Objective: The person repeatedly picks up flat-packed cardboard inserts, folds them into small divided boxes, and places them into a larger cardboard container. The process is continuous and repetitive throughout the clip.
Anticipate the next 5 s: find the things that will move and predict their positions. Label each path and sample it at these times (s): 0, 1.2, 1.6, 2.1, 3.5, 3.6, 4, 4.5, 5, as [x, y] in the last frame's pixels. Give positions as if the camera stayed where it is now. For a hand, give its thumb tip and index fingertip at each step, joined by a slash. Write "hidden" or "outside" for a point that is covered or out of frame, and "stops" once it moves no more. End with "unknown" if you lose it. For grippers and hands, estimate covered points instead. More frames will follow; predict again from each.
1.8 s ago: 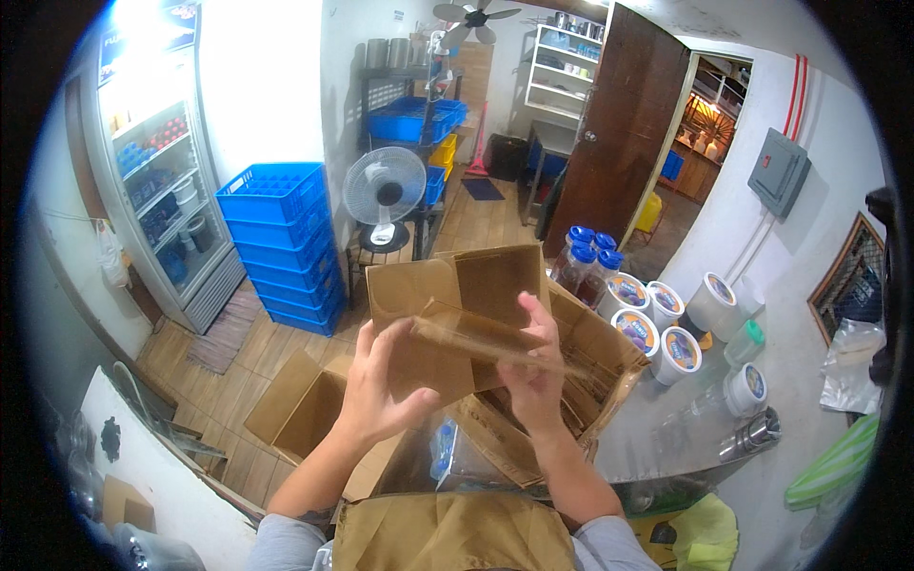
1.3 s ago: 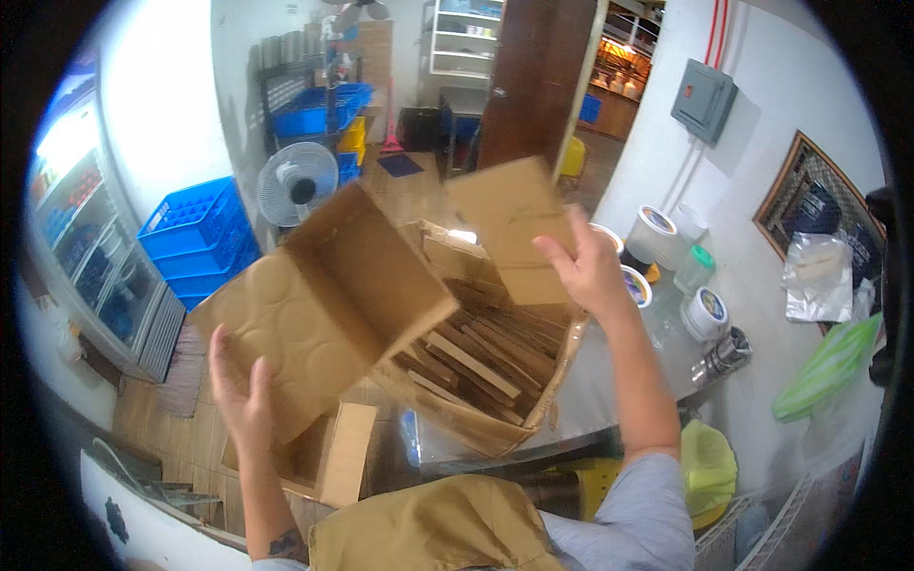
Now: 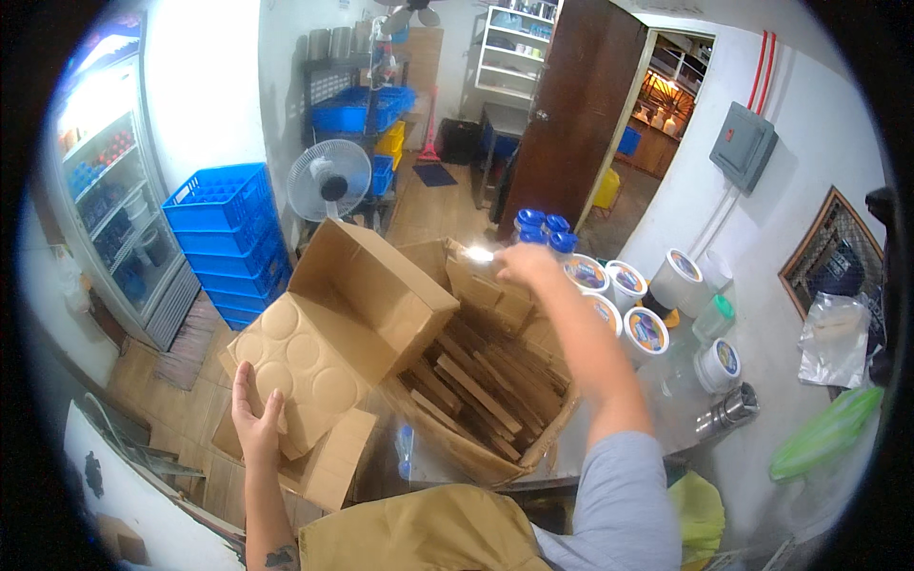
small brown cardboard carton: [340, 331] [297, 332] [247, 398] [218, 447] [228, 436] [228, 439] [224, 439] [229, 414] [225, 394]
left hand: [277, 394]/[245, 362] [312, 408]/[278, 363] [281, 425]/[268, 404] [234, 451]/[228, 439] [173, 457]/[165, 448] [186, 452]/[178, 442] [239, 461]/[228, 446] [215, 446]/[211, 436] [202, 410]/[166, 362]
right hand: [501, 276]/[504, 265] [387, 334]/[381, 300] [302, 406]/[279, 376] [257, 427]/[236, 372] [259, 409]/[266, 389] [231, 420]/[232, 396] [200, 428]/[189, 391] [273, 403]/[283, 371] [261, 422]/[259, 383]

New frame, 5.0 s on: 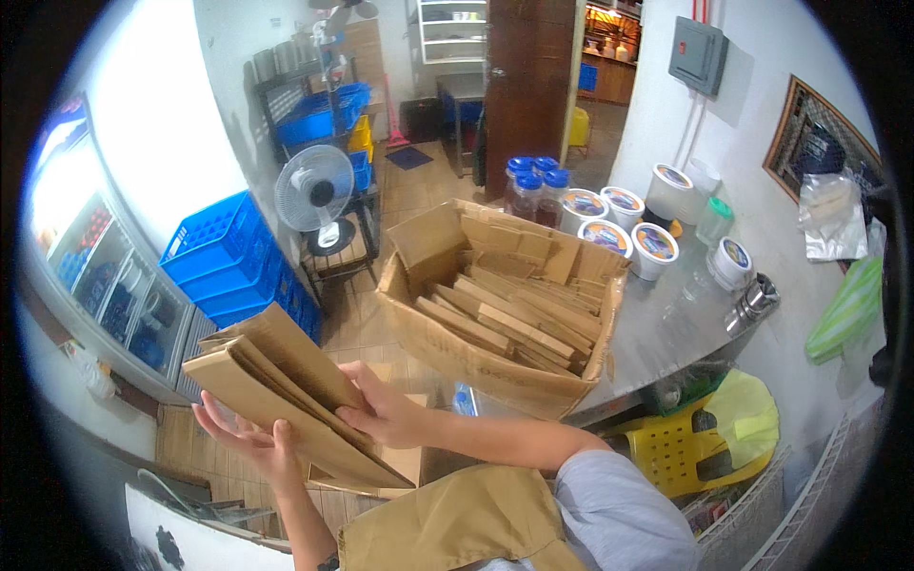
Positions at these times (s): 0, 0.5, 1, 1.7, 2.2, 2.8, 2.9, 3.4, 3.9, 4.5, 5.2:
small brown cardboard carton: [293, 397] [453, 336] [576, 185] [521, 239] [523, 223] [482, 292] [483, 292] [506, 314] [468, 298] [470, 304] [511, 326]
left hand: [273, 421]/[222, 389] [416, 299]/[405, 273] [432, 307]/[426, 284] [509, 356]/[500, 333] [504, 376]/[492, 328] [481, 348]/[469, 308] [474, 345]/[460, 312] [473, 341]/[463, 332] [472, 343]/[470, 330] [469, 347]/[466, 330] [478, 340]/[474, 319]
right hand: [337, 411]/[326, 372] [470, 315]/[455, 310] [596, 236]/[588, 232] [561, 294]/[561, 271] [555, 290]/[558, 266] [542, 342]/[532, 318] [542, 344]/[536, 316] [508, 303]/[492, 288] [485, 299]/[503, 295] [485, 306]/[499, 303] [467, 288]/[483, 288]

